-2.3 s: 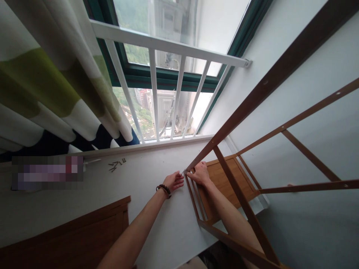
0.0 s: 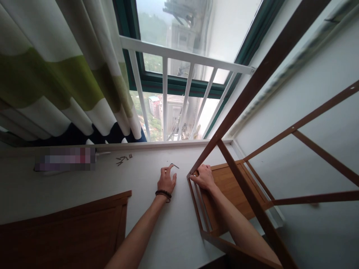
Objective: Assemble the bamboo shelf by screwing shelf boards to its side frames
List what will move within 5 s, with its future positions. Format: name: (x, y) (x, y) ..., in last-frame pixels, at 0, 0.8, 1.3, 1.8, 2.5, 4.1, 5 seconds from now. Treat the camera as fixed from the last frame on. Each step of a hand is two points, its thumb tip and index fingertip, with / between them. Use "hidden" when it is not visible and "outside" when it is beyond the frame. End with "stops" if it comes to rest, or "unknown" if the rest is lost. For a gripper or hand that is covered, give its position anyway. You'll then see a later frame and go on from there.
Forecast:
small L-shaped hex key: (174, 165) (166, 181) (166, 184) (170, 179) (177, 174) (180, 175) (181, 173)
small metal screw: (188, 176) (188, 176) (188, 176) (188, 176) (180, 171) stops
left hand: (174, 173)/(173, 166) (165, 186)/(167, 186) (164, 189)/(166, 187) (170, 180)/(170, 180) (179, 173)/(179, 172) (182, 171)/(178, 178) (181, 177)/(182, 172)
right hand: (191, 175)/(194, 174) (182, 179)/(186, 177) (182, 177)/(186, 175) (182, 175)/(187, 173) stops

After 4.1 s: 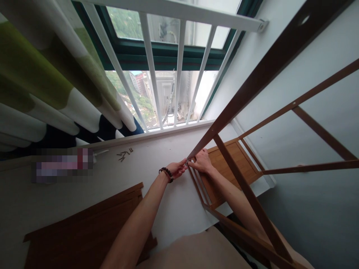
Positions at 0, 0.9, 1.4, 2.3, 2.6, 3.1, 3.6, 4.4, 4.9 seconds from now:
small L-shaped hex key: (186, 163) (187, 162) (184, 159) (185, 161) (183, 153) (186, 161) (185, 162) (185, 164) (184, 154)
left hand: (187, 159)/(185, 166) (187, 165)/(188, 160) (184, 159)/(185, 157) (186, 160)/(183, 162) (186, 160)/(184, 157) (187, 161)/(187, 160) (188, 161)/(186, 162) (188, 168)/(188, 166) (187, 157)/(187, 154)

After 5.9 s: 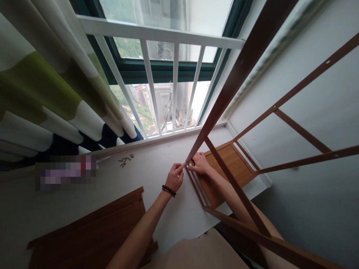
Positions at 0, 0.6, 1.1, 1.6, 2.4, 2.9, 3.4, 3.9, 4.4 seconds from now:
left hand: (182, 170)/(187, 161) (179, 157)/(180, 155) (175, 164)/(180, 165) (177, 165)/(180, 165) (174, 161)/(177, 161) (173, 164)/(177, 163) stops

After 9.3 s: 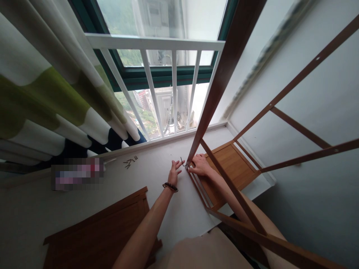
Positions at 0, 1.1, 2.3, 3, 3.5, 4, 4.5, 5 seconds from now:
small L-shaped hex key: (182, 161) (183, 163) (184, 167) (184, 165) (186, 168) stops

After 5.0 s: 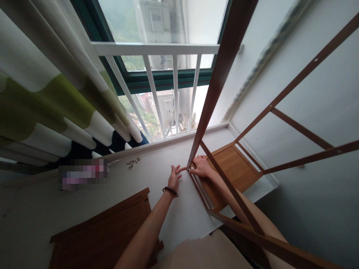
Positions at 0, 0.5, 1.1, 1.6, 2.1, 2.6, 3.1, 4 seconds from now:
small L-shaped hex key: (187, 170) (176, 152) (176, 152) (176, 152) (173, 147) (176, 155) (177, 160) (178, 173)
left hand: (171, 165)/(185, 167) (173, 165)/(181, 171) (188, 169)/(189, 165) (185, 163)/(187, 162) (177, 151)/(177, 150) (175, 156)/(175, 157) (176, 172)/(177, 172) (179, 175)/(177, 171)

